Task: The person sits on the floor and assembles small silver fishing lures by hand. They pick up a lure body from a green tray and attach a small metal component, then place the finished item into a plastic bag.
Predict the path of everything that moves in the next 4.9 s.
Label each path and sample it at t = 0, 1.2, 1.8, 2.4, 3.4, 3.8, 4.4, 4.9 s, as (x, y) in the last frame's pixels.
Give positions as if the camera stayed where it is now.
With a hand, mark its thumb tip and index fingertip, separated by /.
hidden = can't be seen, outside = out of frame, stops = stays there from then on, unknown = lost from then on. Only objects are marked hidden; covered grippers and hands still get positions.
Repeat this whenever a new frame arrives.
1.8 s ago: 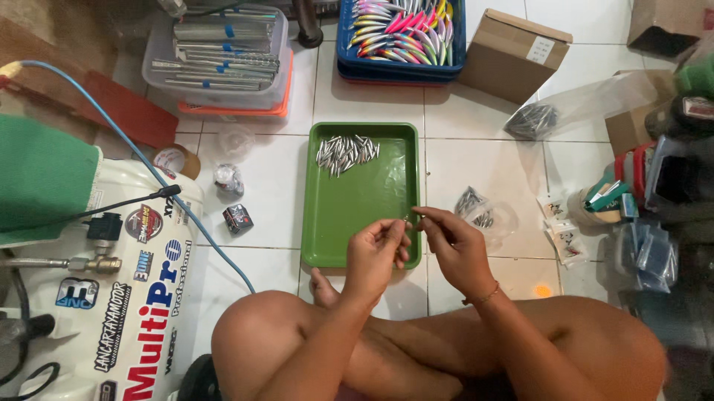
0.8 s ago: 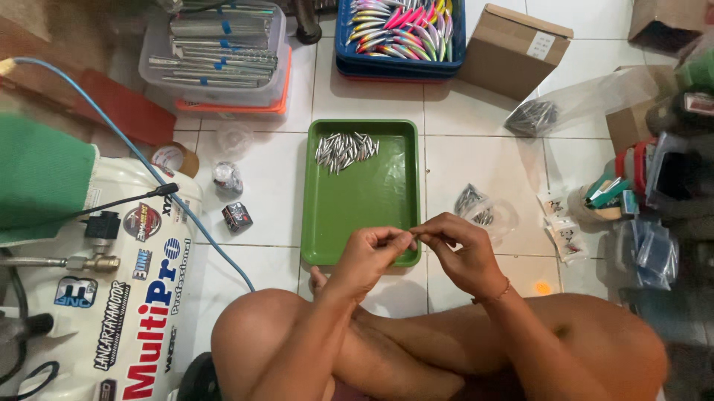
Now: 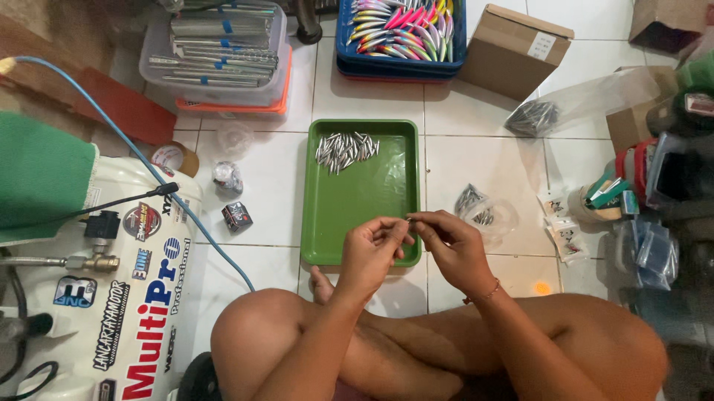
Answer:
small dark metal tool: hidden hidden (438, 226) (423, 218) hidden hidden hidden hidden
left hand: (406, 224)/(409, 225) (418, 232)/(411, 233) (406, 230)/(401, 222) (400, 219)/(400, 215) (421, 232)/(417, 228) (405, 228)/(409, 224) stops
right hand: (419, 223)/(412, 214) (424, 222)/(413, 215) (418, 226)/(415, 220) (436, 212)/(416, 209) (425, 219)/(417, 212) (419, 220)/(412, 213) (421, 220)/(412, 213) (427, 215)/(418, 207)

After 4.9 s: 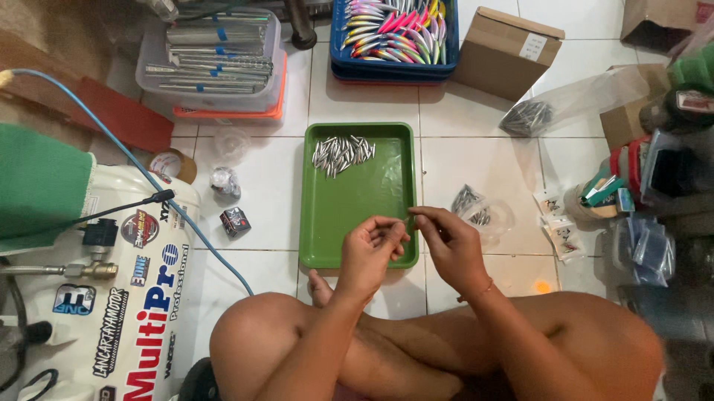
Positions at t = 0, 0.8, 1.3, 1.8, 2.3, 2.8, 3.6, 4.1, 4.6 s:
left hand: (402, 226)/(403, 223) (404, 239)/(402, 233) (407, 246)/(404, 241) (399, 229)/(395, 226) (402, 229)/(404, 232) (400, 228)/(401, 230) (402, 236)/(406, 232) (403, 238)/(405, 232) (397, 228)/(399, 223)
right hand: (422, 216)/(413, 209) (418, 234)/(409, 229) (416, 234)/(408, 229) (417, 223)/(412, 214) (417, 224)/(413, 206) (414, 231)/(405, 224) (413, 233)/(407, 226) (417, 230)/(408, 227) (417, 224)/(415, 213)

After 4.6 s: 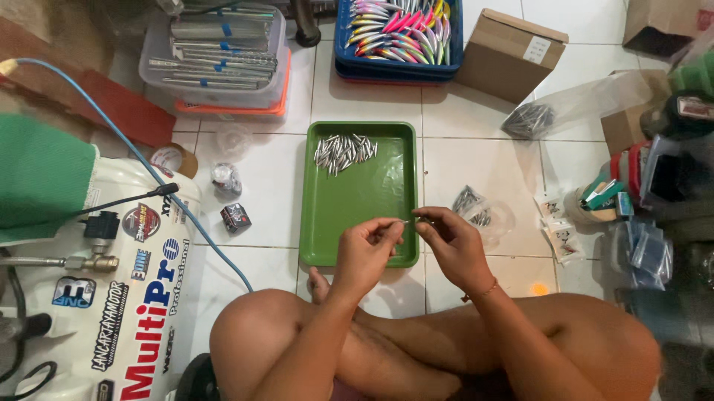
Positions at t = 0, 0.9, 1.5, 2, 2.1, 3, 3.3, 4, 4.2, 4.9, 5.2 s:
small silver lure body: (403, 223) (405, 220) (403, 227) (381, 204) (378, 202) hidden hidden hidden hidden hidden hidden
small silver lure body: hidden hidden hidden hidden hidden hidden hidden hidden (484, 183) (409, 224) (416, 224)
small dark metal tool: (423, 219) (431, 224) (515, 197) (490, 210) (480, 208) (481, 213) (480, 215) (507, 205) (531, 196) hidden hidden
left hand: (399, 227)/(402, 222) (403, 223)/(406, 212) (398, 224)/(402, 215) (378, 207)/(375, 198) (376, 203)/(371, 194) (329, 192)/(329, 188) (370, 188)/(368, 171) (369, 187)/(354, 170) (390, 190)/(382, 183) (407, 227)/(409, 225) (411, 225)/(415, 226)
right hand: (420, 224)/(418, 212) (413, 226)/(406, 234) (491, 187)/(479, 192) (488, 220)/(485, 216) (471, 222)/(473, 219) (471, 222)/(473, 224) (472, 222)/(475, 222) (494, 201)/(499, 201) (497, 188)/(502, 184) (433, 218)/(428, 215) (430, 220)/(421, 214)

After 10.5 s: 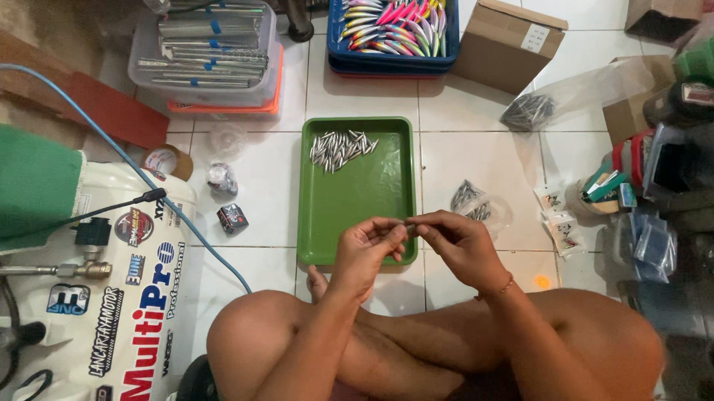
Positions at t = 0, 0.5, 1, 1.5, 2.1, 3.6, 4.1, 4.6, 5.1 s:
right hand: (419, 224)/(410, 218) (423, 227)/(413, 221) (421, 231)/(414, 225) (416, 222)/(410, 214) (417, 225)/(413, 222) (421, 214)/(415, 208) (420, 217)/(416, 204) (422, 224)/(411, 216) (425, 224)/(412, 221)

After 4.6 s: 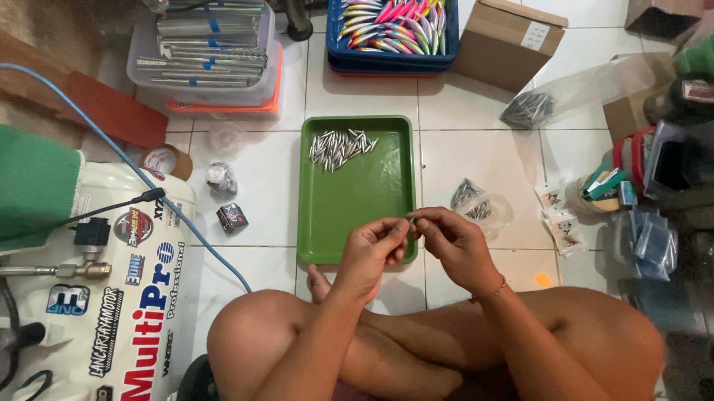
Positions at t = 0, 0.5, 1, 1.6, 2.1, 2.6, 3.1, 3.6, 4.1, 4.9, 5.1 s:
small silver lure body: (409, 222) (410, 224) (412, 234) (397, 215) (409, 223) (406, 223) (406, 227) (405, 225) (401, 219) (395, 209) (391, 206)
small dark metal tool: hidden hidden hidden hidden hidden hidden hidden hidden (434, 223) (446, 216) (518, 192)
left hand: (406, 223)/(410, 226) (405, 221)/(409, 224) (408, 234)/(409, 234) (394, 218)/(397, 219) (406, 226)/(410, 227) (401, 223)/(406, 224) (407, 226)/(407, 227) (401, 226)/(405, 227) (401, 225)/(401, 217) (400, 224)/(389, 203) (396, 221)/(385, 202)
right hand: (422, 222)/(412, 215) (425, 223)/(412, 219) (421, 229)/(413, 228) (427, 214)/(415, 207) (416, 223)/(413, 212) (417, 223)/(408, 215) (415, 227)/(409, 221) (412, 220)/(403, 213) (414, 222)/(412, 216) (424, 217)/(424, 207) (495, 183)/(493, 175)

